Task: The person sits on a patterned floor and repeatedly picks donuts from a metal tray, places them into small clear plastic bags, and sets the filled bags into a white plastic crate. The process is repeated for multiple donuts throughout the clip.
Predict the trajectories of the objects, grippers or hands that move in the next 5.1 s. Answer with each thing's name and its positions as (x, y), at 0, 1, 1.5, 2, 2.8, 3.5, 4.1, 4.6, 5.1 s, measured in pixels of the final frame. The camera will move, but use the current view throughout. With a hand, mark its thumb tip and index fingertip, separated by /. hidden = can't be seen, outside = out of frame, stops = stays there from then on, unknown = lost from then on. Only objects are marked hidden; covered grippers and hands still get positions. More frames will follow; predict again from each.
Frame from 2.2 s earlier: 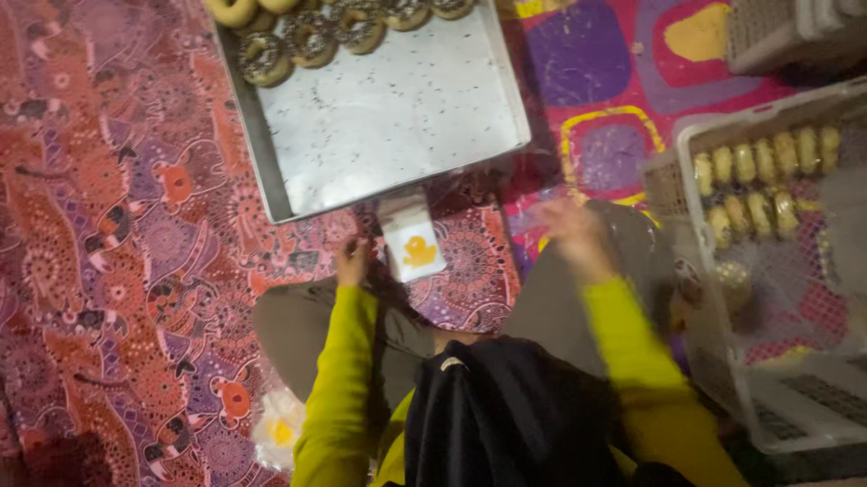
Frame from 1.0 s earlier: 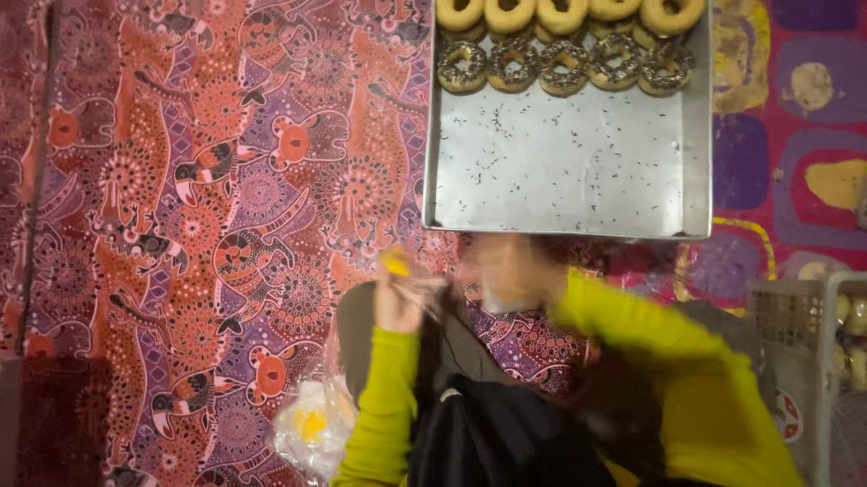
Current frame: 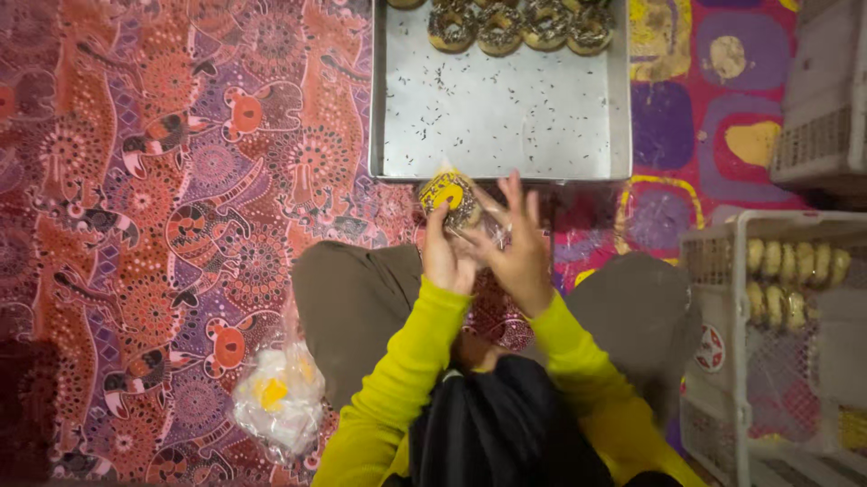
chocolate sprinkle donut: (448, 200) (496, 353) (375, 311) (523, 218) stops
chocolate sprinkle donut: (452, 27) (452, 27) (452, 27) (452, 27) (440, 35) (464, 220) (453, 235) (524, 353) (477, 371)
small clear bag with yellow print: (448, 206) (496, 349) (376, 313) (523, 218) stops
small clear bag with yellow print: (465, 239) (465, 239) (465, 239) (463, 245) (345, 209) (437, 199) (458, 243) (522, 353) (478, 368)
left hand: (441, 204)/(453, 191) (478, 319)/(511, 310) (363, 329)/(357, 321) (456, 265)/(434, 212) (321, 215)/(349, 191) (439, 204)/(412, 184) (470, 229)/(493, 203) (499, 296)/(513, 291) (437, 304)/(466, 296)
right hand: (480, 241)/(526, 182) (489, 345)/(486, 336) (397, 304)/(400, 299) (476, 222)/(482, 213) (427, 75)/outside (490, 249)/(556, 179) (510, 259)/(521, 234) (525, 298)/(525, 281) (466, 339)/(461, 331)

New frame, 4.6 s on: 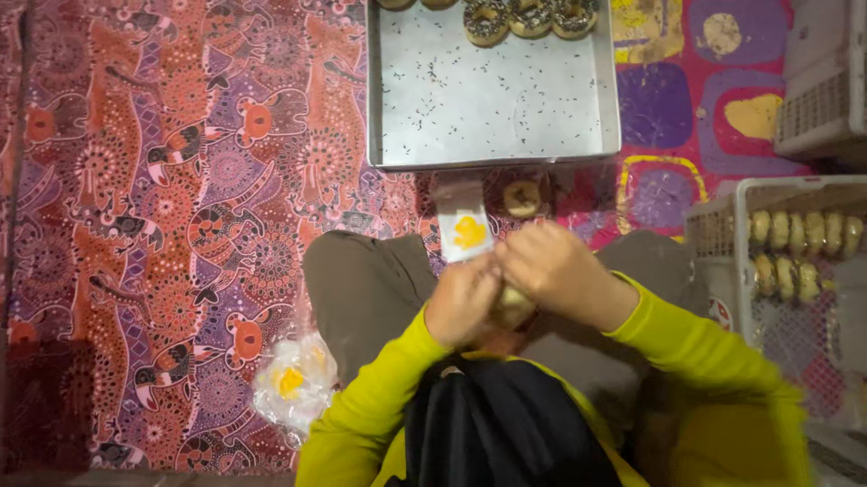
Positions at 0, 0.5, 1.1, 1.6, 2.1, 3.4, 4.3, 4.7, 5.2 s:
chocolate sprinkle donut: (509, 303) (467, 324) (444, 259) (526, 194) (526, 194) (526, 194) (526, 194) (526, 194) (534, 201)
chocolate sprinkle donut: (486, 22) (486, 22) (486, 22) (486, 22) (486, 22) (473, 245) (464, 322) (385, 286) (527, 200)
small clear bag with yellow print: (507, 300) (467, 320) (444, 259) (526, 194) (526, 194) (526, 194) (526, 194) (526, 194) (534, 201)
small clear bag with yellow print: (466, 227) (466, 227) (466, 227) (470, 247) (363, 225) (468, 242) (464, 319) (384, 287) (527, 200)
left hand: (491, 263)/(506, 259) (433, 274)/(461, 266) (420, 308)/(409, 285) (459, 254)/(435, 213) (355, 213)/(375, 202) (433, 219)/(455, 211) (439, 278)/(453, 269) (370, 316)/(368, 311) (498, 215)/(491, 211)
right hand: (513, 259)/(513, 242) (462, 307)/(458, 301) (462, 263)/(467, 247) (441, 226)/(444, 223) (450, 169)/(460, 111) (477, 232)/(467, 219) (466, 288)/(451, 280) (404, 284)/(406, 283) (537, 206)/(541, 214)

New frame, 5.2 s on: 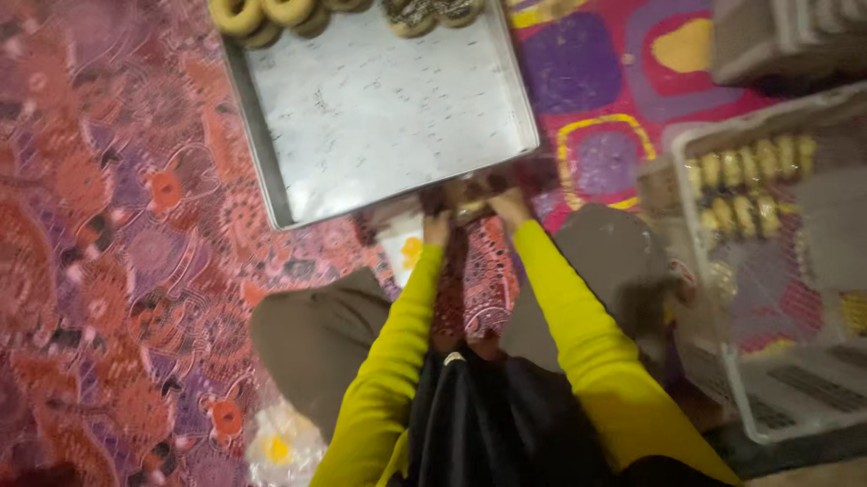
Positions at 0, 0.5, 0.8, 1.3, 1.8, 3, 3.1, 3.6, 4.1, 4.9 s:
chocolate sprinkle donut: (470, 208) (803, 192) hidden hidden hidden hidden hidden hidden hidden hidden
chocolate sprinkle donut: (469, 200) (799, 194) hidden hidden hidden hidden hidden hidden hidden hidden
chocolate sprinkle donut: (467, 192) (750, 218) hidden hidden hidden hidden hidden hidden hidden hidden
chocolate sprinkle donut: (409, 14) (409, 14) (409, 14) (409, 14) (409, 14) (342, 245) (349, 258) (392, 340) (411, 283) (431, 225)
small clear bag with yellow print: (470, 208) (803, 192) hidden hidden hidden hidden hidden hidden hidden hidden
small clear bag with yellow print: (469, 200) (799, 194) hidden hidden hidden hidden hidden hidden hidden hidden
small clear bag with yellow print: (467, 192) (761, 213) hidden hidden hidden hidden hidden hidden hidden hidden
small clear bag with yellow print: (406, 249) (406, 249) (406, 249) (406, 249) (403, 253) (287, 253) (301, 266) (375, 350) (404, 284) (429, 226)
left hand: (442, 215)/(435, 211) (478, 263)/(481, 244) (389, 266)/(386, 255) (382, 231)/(364, 225) (398, 256)/(367, 221) (316, 233)/(315, 213) (331, 240)/(326, 223) (370, 297)/(383, 277) (397, 349)/(418, 329) (390, 302)/(370, 277)
right hand: (480, 195)/(487, 202) (763, 209)/(792, 182) (751, 173)/(822, 154) (407, 211)/(413, 209) (376, 228)/(383, 217) (356, 268)/(358, 178) (355, 278)/(351, 194) (397, 292)/(385, 280) (447, 360)/(422, 344) (439, 230)/(450, 216)

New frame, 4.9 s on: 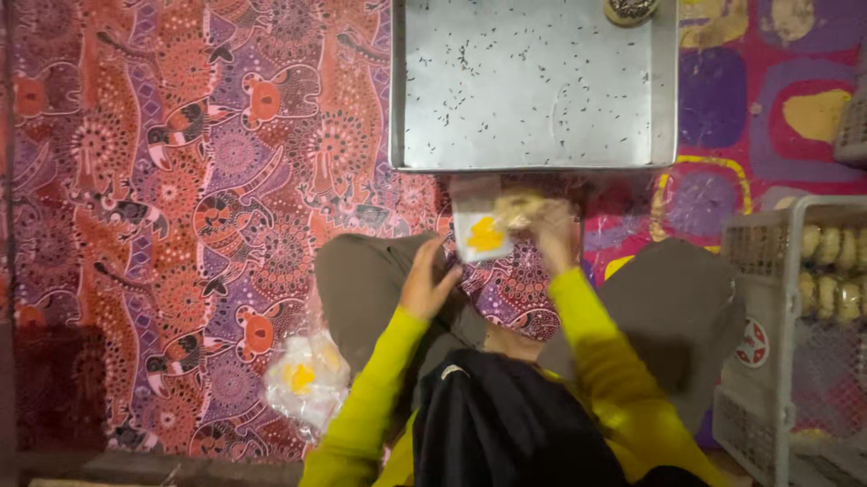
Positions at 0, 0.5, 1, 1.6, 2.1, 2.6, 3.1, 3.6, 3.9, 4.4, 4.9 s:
chocolate sprinkle donut: (519, 210) (554, 200) (554, 200) (554, 200) (554, 200) (554, 200) (554, 200) (554, 200) hidden hidden hidden
chocolate sprinkle donut: (630, 7) (630, 7) (630, 7) (515, 203) (522, 282) (529, 404) (470, 341) (447, 279) (561, 215) (564, 204) (564, 204)
small clear bag with yellow print: (519, 210) (554, 200) (554, 200) (554, 200) (554, 200) (554, 200) (554, 200) (554, 200) hidden hidden hidden
small clear bag with yellow print: (481, 231) (485, 231) (408, 212) (501, 194) (527, 318) (545, 432) (470, 346) (447, 281) (562, 214) (564, 204) (564, 204)
small clear bag with yellow print: hidden hidden (483, 237) (483, 237) (483, 237) (483, 237) (483, 237) (483, 237) (483, 237) (451, 236) (378, 209)
left hand: (456, 272)/(442, 241) (471, 242)/(452, 194) (387, 209)/(409, 197) (447, 182)/(459, 155) (503, 243)/(480, 213) (530, 364)/(552, 360) (429, 292)/(438, 292) (426, 303)/(418, 282) (475, 247)/(455, 205) (446, 233)/(411, 211) (349, 201)/(369, 188)
right hand: (522, 217)/(537, 206) (464, 206)/(473, 198) (581, 91)/(620, 17) (517, 236)/(590, 148) (532, 249)/(526, 237) (612, 297)/(605, 276) (488, 286)/(477, 287) (471, 270)/(469, 256) (521, 203)/(532, 213) (452, 231)/(451, 221) outside

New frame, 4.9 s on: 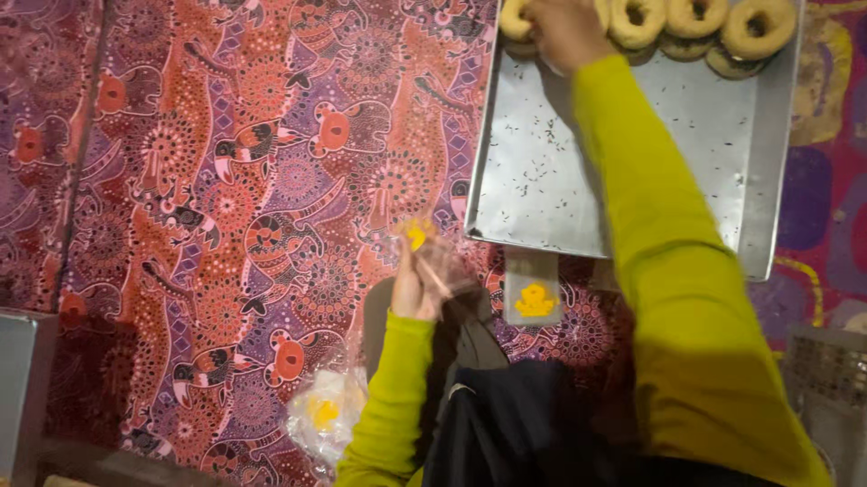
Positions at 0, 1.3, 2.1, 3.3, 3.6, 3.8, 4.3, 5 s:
chocolate sprinkle donut: hidden hidden hidden (645, 334) outside hidden hidden hidden
chocolate sprinkle donut: (624, 275) (624, 275) (624, 275) (665, 329) outside hidden hidden hidden
golden donut with sprinkled underside: (523, 18) outside hidden (711, 331) outside (858, 448) hidden hidden
small clear bag with yellow print: hidden hidden hidden (645, 334) outside hidden hidden hidden
small clear bag with yellow print: (624, 275) (624, 275) (624, 275) (665, 329) outside hidden hidden hidden
small clear bag with yellow print: (431, 253) (596, 439) hidden (664, 315) outside (813, 430) hidden hidden
small clear bag with yellow print: (534, 295) (534, 295) (534, 295) (534, 295) (534, 295) (534, 295) (525, 289) (406, 267)
left hand: (400, 239)/(420, 227) (589, 404)/(597, 393) (599, 473)/(618, 461) (626, 341)/(628, 313) (632, 389)/(647, 361) (580, 360)/(593, 338) (505, 281)/(501, 237) (383, 251)/(407, 235)
right hand: (529, 38)/(533, 27) (639, 400)/(642, 383) (569, 432)/(562, 407) (655, 344)/(674, 301) outside outside (518, 262)/(519, 258) (520, 89)/(536, 88)

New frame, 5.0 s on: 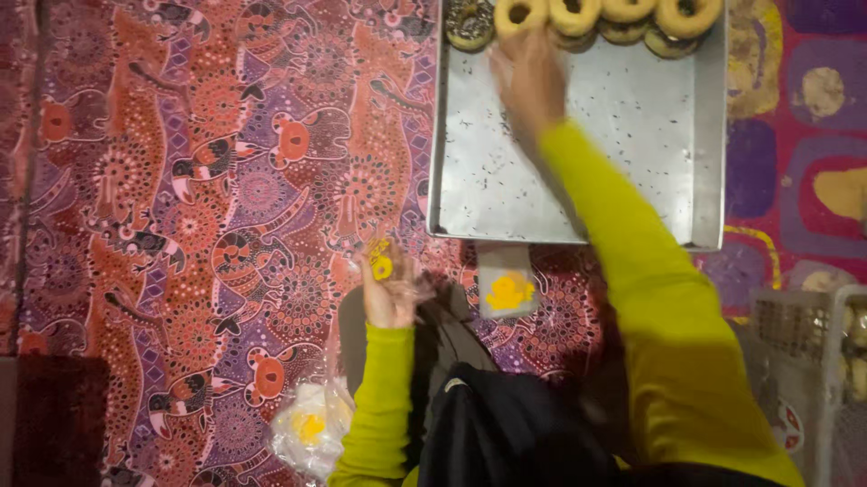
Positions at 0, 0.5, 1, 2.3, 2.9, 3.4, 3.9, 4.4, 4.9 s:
golden donut with sprinkled underside: (520, 16) (528, 276) (532, 289) (415, 333) (581, 259) stops
chocolate sprinkle donut: (469, 23) (469, 23) (469, 23) (469, 23) (469, 23) (469, 23) (473, 22) (505, 291) (550, 342)
small clear bag with yellow print: (390, 271) (443, 234) (537, 304) (417, 336) (582, 260) stops
small clear bag with yellow print: (507, 287) (507, 287) (507, 287) (507, 287) (507, 287) (487, 281) (403, 239) (478, 278) (551, 354)
left hand: (366, 256)/(389, 238) (417, 219)/(446, 199) (545, 303)/(528, 259) (396, 366)/(396, 360) (500, 290)/(482, 239) (468, 266)/(447, 248) (374, 232)/(398, 211) (476, 261)/(472, 235) (549, 333)/(537, 301)
right hand: (485, 84)/(501, 81) (564, 241)/(527, 227) (566, 333)/(582, 301) (449, 343)/(450, 340) (531, 252)/(541, 253) (495, 290)/(490, 273) (465, 43)/outside (511, 325)/(571, 246) (578, 331)/(570, 323)

